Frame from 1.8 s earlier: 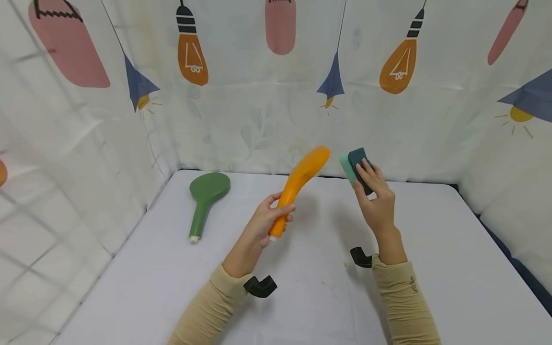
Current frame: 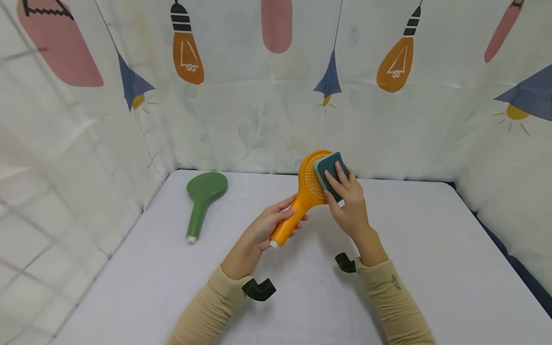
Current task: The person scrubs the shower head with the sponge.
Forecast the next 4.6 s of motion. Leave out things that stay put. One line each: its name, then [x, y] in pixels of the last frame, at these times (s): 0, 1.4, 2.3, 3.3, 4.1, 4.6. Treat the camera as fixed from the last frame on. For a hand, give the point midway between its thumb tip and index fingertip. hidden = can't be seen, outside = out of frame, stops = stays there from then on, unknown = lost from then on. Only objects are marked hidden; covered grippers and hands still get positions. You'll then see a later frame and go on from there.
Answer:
orange shower head: [308, 193] [336, 184] [303, 186] [306, 190] [311, 203] [315, 197]
green scrub sponge: [332, 175] [313, 180] [345, 172] [344, 172] [318, 177] [356, 169]
left hand: [290, 203] [300, 212] [283, 198] [287, 202] [296, 211] [295, 208]
right hand: [318, 184] [300, 195] [332, 179] [331, 180] [306, 192] [340, 176]

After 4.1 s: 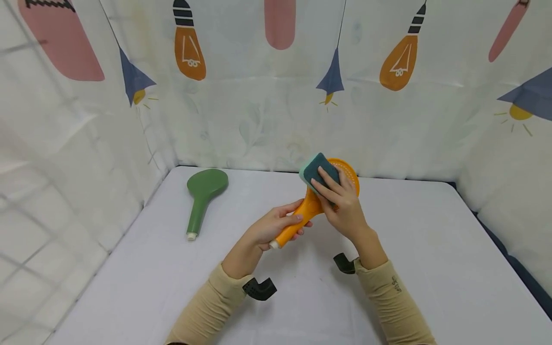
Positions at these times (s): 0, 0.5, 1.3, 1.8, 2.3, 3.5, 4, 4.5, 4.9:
orange shower head: [313, 201] [317, 195] [305, 189] [308, 188] [331, 180] [299, 180] [301, 195] [315, 197] [320, 203]
green scrub sponge: [320, 175] [358, 168] [323, 174] [344, 170] [305, 183] [332, 174] [312, 181] [330, 173] [335, 173]
left hand: [298, 209] [297, 207] [289, 198] [289, 200] [294, 206] [281, 193] [289, 198] [299, 208] [302, 213]
right hand: [308, 190] [342, 174] [312, 188] [330, 178] [295, 199] [320, 183] [300, 196] [318, 183] [320, 183]

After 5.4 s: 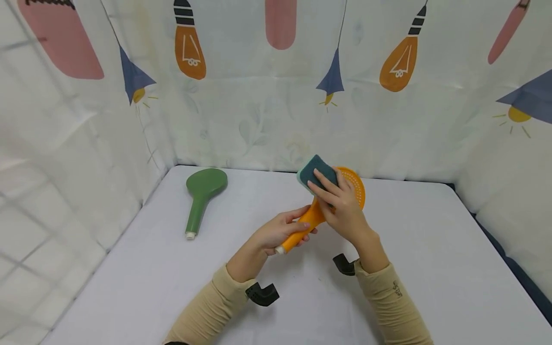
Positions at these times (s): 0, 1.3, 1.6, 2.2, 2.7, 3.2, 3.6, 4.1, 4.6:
orange shower head: [317, 210] [295, 179] [283, 169] [276, 168] [248, 169] [247, 174] [245, 173] [253, 177] [250, 176]
green scrub sponge: [317, 177] [334, 173] [332, 172] [328, 174] [324, 176] [309, 184] [297, 192] [292, 194] [296, 197]
left hand: [305, 216] [280, 193] [273, 189] [272, 191] [256, 180] [248, 177] [244, 175] stops
right hand: [306, 193] [322, 182] [321, 183] unknown

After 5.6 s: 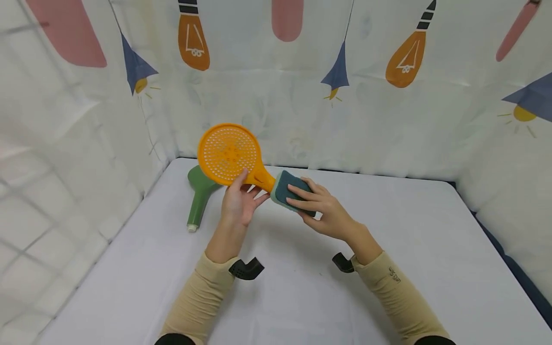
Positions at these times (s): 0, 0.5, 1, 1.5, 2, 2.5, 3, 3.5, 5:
green scrub sponge: [292, 193] [291, 182] [298, 191] [289, 181] [287, 190] [277, 181] [298, 190] [281, 179] [286, 191]
left hand: [237, 167] [243, 167] [227, 162] [241, 168] [234, 167] [245, 169] [223, 163] [236, 166] [233, 167]
right hand: [285, 208] [282, 191] [290, 197] [280, 191] [276, 208] [266, 199] [288, 205] [269, 198] [276, 207]

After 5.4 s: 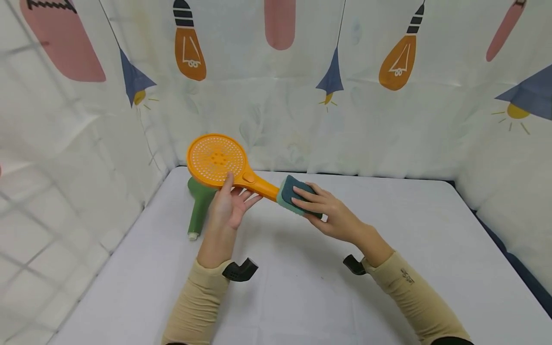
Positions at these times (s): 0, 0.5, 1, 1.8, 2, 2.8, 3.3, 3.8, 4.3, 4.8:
orange shower head: [235, 171] [256, 177] [250, 176] [248, 173] [248, 174] [236, 166] [238, 166] [241, 169] [245, 166] [246, 166]
green scrub sponge: [298, 196] [284, 183] [282, 197] [285, 184] [280, 184] [294, 190] [291, 194] stops
left hand: [221, 170] [246, 176] [239, 176] [238, 173] [240, 174] [234, 173] [231, 167] [230, 169] [230, 169] [223, 168]
right hand: [289, 211] [274, 194] [272, 213] [275, 194] [271, 198] [286, 204] stops

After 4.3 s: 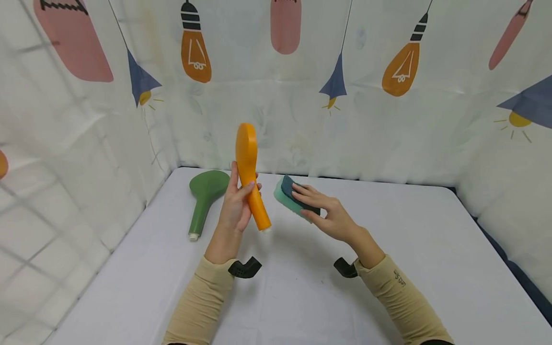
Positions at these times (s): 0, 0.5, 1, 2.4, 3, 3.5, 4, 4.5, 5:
orange shower head: [248, 168] [249, 167] [249, 170] [251, 175] [253, 177] [256, 177] [249, 174] stops
green scrub sponge: [296, 196] [293, 197] [291, 197] [285, 194] [282, 202] [287, 194] [289, 202] [296, 191] [283, 194]
right hand: [289, 205] [287, 207] [285, 208] [275, 209] [271, 222] [275, 214] [281, 220] [290, 200] [277, 207]

